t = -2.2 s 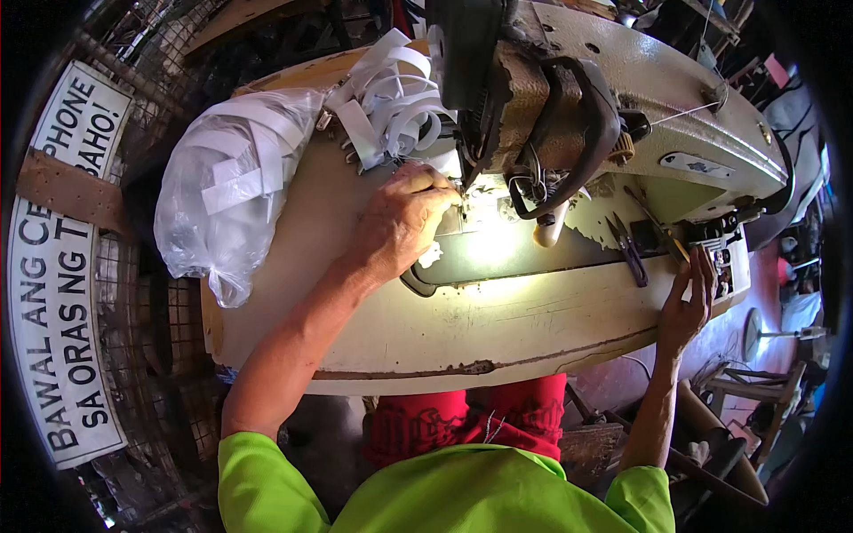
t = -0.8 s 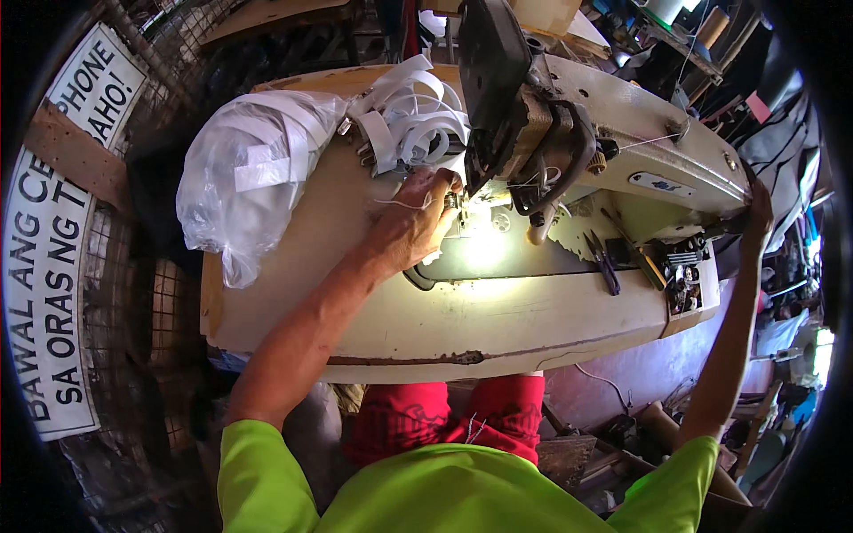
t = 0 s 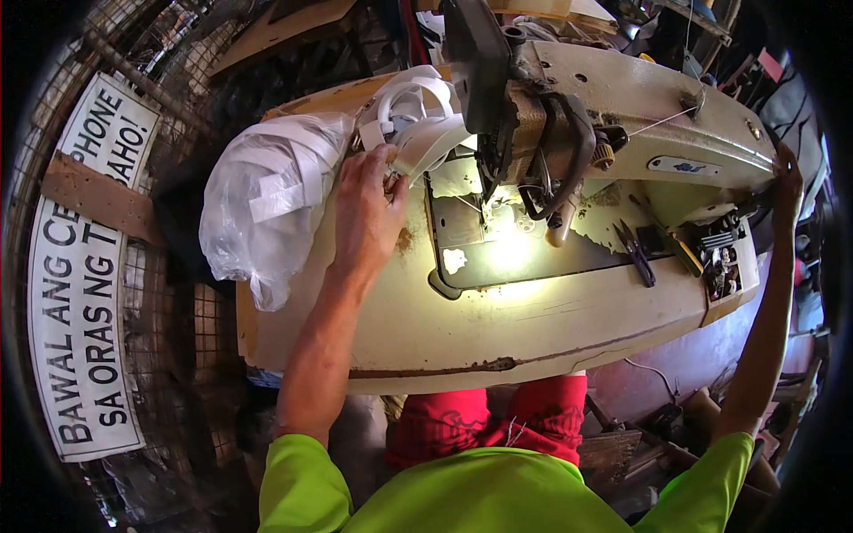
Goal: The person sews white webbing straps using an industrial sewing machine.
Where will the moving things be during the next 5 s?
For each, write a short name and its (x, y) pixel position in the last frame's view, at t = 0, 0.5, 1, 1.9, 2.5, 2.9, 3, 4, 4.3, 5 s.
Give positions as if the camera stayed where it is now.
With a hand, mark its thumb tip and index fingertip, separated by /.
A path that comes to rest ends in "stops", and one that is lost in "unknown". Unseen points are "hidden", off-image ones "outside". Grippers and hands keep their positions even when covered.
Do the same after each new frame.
white webbing loop with metal clasp: (429, 143) (456, 177) (454, 184) (450, 192) stops
white sewing thread: (461, 201) (461, 201) (461, 201) (499, 166) (449, 226) (420, 310) (420, 316) (499, 367) (518, 357) (509, 344)
left hand: (408, 178)/(399, 149) (436, 213)/(437, 180) (424, 213)/(425, 185) (369, 240)/(404, 261) (432, 221)/(443, 237) (398, 314)/(410, 321) (403, 318)/(414, 325) (477, 407)/(482, 409) (518, 397)/(515, 385) (500, 347)/(503, 343)
right hand: (784, 160)/(785, 143) (783, 159)/(787, 145) (786, 152)/(789, 144) (772, 142)/(777, 128) (616, 280)/(624, 257) (595, 282)/(598, 262) (587, 275)/(593, 257) (521, 279)/(503, 265) (527, 356)/(525, 340) (628, 277)/(639, 261)

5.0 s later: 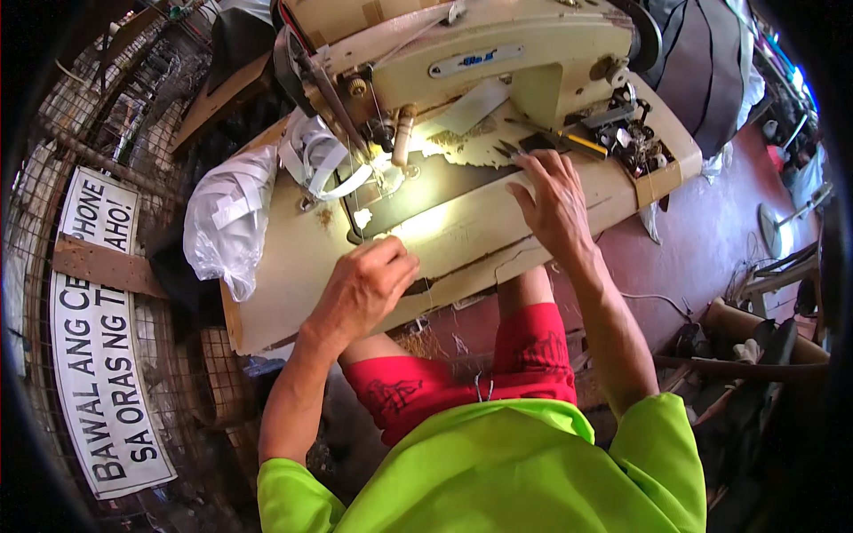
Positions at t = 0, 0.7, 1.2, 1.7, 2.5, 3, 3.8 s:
purple-handled thread snips: (521, 159) (506, 269) (477, 296) (548, 187) (559, 186) stops
white sewing thread: (416, 266) (438, 284) (455, 289) (361, 283) (378, 186) (374, 175) (375, 176)
left hand: (413, 274)/(412, 268) (430, 295)/(433, 289) (444, 294)/(451, 285) (383, 373)/(400, 362) (368, 201)/(365, 194) (363, 185)/(364, 178) (366, 185)/(362, 187)
right hand: (524, 186)/(527, 168) (519, 277)/(514, 261) (467, 303)/(476, 288) (542, 186)/(541, 162) (546, 179)/(548, 164) stops

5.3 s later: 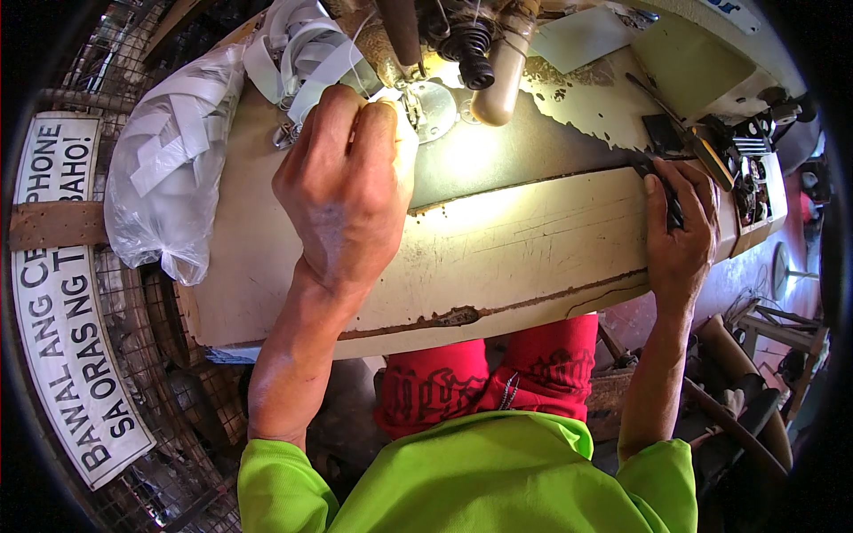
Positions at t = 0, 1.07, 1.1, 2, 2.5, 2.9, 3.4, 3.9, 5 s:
white sewing thread: (401, 99) (403, 92) (404, 90) (424, 106) (456, 193) (413, 104) (424, 97) (431, 98) (435, 92)
left hand: (390, 127)/(381, 127) (389, 116)/(380, 118) (389, 116)/(380, 119) (392, 140)/(406, 108) (444, 207)/(461, 176) (400, 119)/(399, 117) (401, 114)/(403, 104) (406, 112)/(403, 113) (395, 111)/(392, 70)
right hand: (654, 182)/(662, 165) (520, 144)/(524, 119) (483, 128)/(491, 104) (445, 119)/(452, 102) (486, 201)/(489, 187) (432, 111)/(433, 81) (449, 106)/(448, 93) (478, 124)/(454, 101) (514, 62)/(501, 65)

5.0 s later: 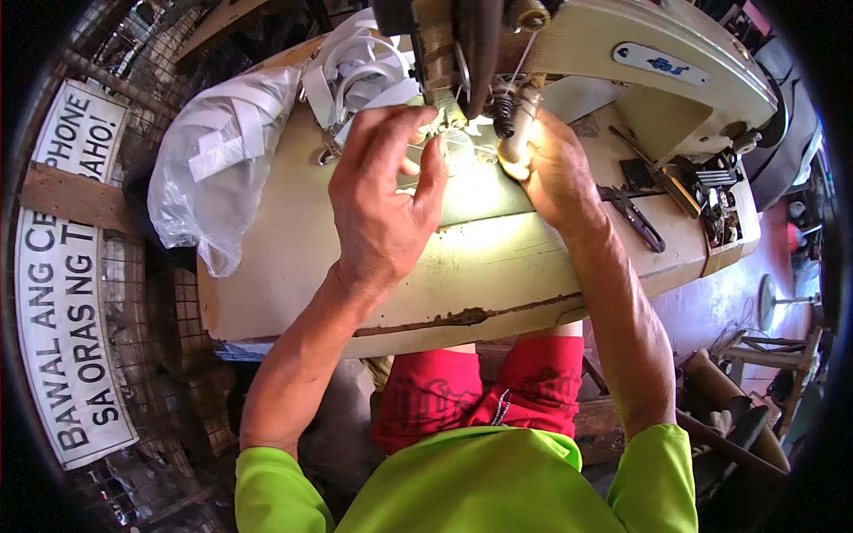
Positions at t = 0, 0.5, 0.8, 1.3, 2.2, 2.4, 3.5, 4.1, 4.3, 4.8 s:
white sewing thread: (460, 137) (442, 132) (442, 150) (439, 130) (426, 149) (417, 146) (402, 156) (410, 158) stops
left hand: (432, 148)/(437, 117) (439, 143)/(432, 128) (429, 165)/(428, 156) (422, 140)/(421, 126) (398, 145)/(395, 120) (400, 162)/(395, 143) (350, 177)/(353, 173) (228, 266)/(230, 249) (236, 259)/(237, 242) (242, 268)/(237, 257)
right hand: (519, 117)/(509, 119) (463, 163)/(464, 160) (453, 163)/(456, 151) (456, 147)/(454, 149) (478, 153)/(493, 138) (477, 180)/(487, 175) (472, 222)/(471, 205) (475, 218)/(472, 203) (473, 219)/(471, 203) (457, 229)/(448, 215)

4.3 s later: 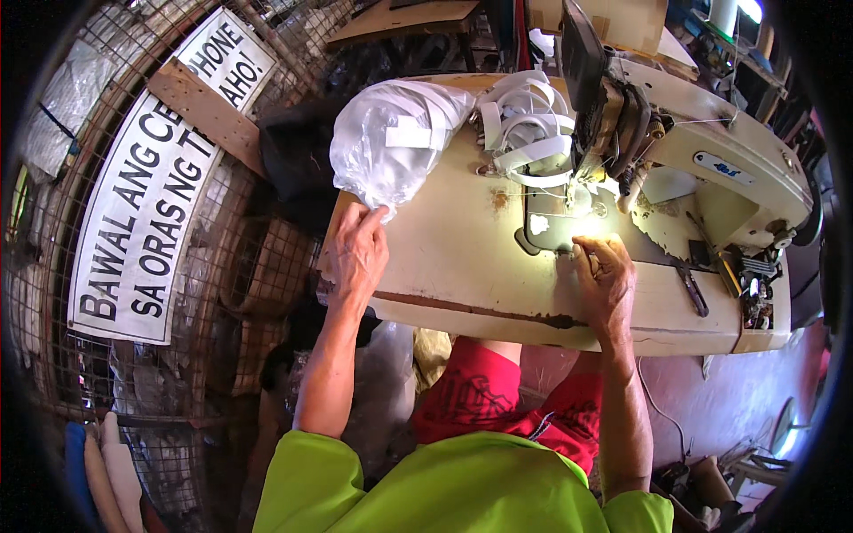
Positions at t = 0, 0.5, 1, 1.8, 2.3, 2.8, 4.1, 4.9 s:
white webbing strip: hidden hidden hidden hidden (382, 239) (380, 342) (615, 293) (598, 216)
left hand: (375, 222)/(381, 208) (377, 231)/(376, 220) (384, 242)/(382, 233) (392, 233)/(387, 222) (385, 243)/(379, 233) (371, 344)/(371, 328) (301, 380)/(303, 381) (556, 209)/(565, 209)
right hand: (581, 253)/(582, 241) (567, 257)/(565, 244) (412, 238)/(396, 216) (415, 230)/(408, 220) (418, 231)/(412, 223) (428, 360)/(423, 308) (622, 274)/(614, 266) (601, 226)/(600, 235)

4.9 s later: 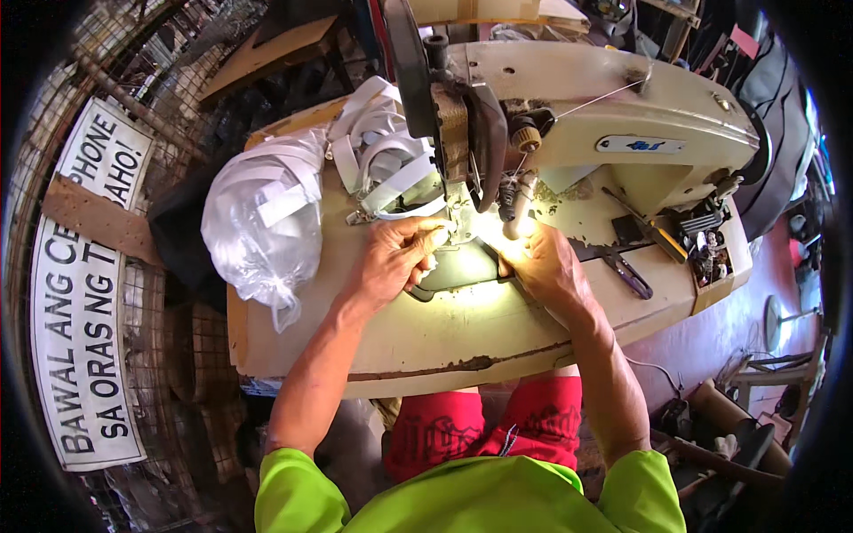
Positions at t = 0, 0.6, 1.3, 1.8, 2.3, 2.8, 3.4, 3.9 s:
white webbing strip: (490, 229) (475, 240) (517, 268) (478, 242) (523, 282) (521, 278) (502, 315) (496, 341)
small metal clasp: (446, 229) (451, 244) (460, 248) (456, 254) (458, 257) (459, 251) (452, 246) (465, 269)
left hand: (440, 236)/(453, 230) (448, 250)/(451, 235) (463, 262)/(469, 253) (457, 258)/(458, 246) (457, 257)/(458, 247) (456, 261)/(460, 253) (455, 260)/(464, 258) (468, 276)/(472, 267)
right hand: (495, 241)/(499, 247) (480, 262)/(480, 252) (478, 265)/(484, 260) (481, 274)/(481, 262) (477, 273)/(478, 265) (494, 262)/(496, 250) (550, 249)/(549, 239) (490, 282)/(483, 274)

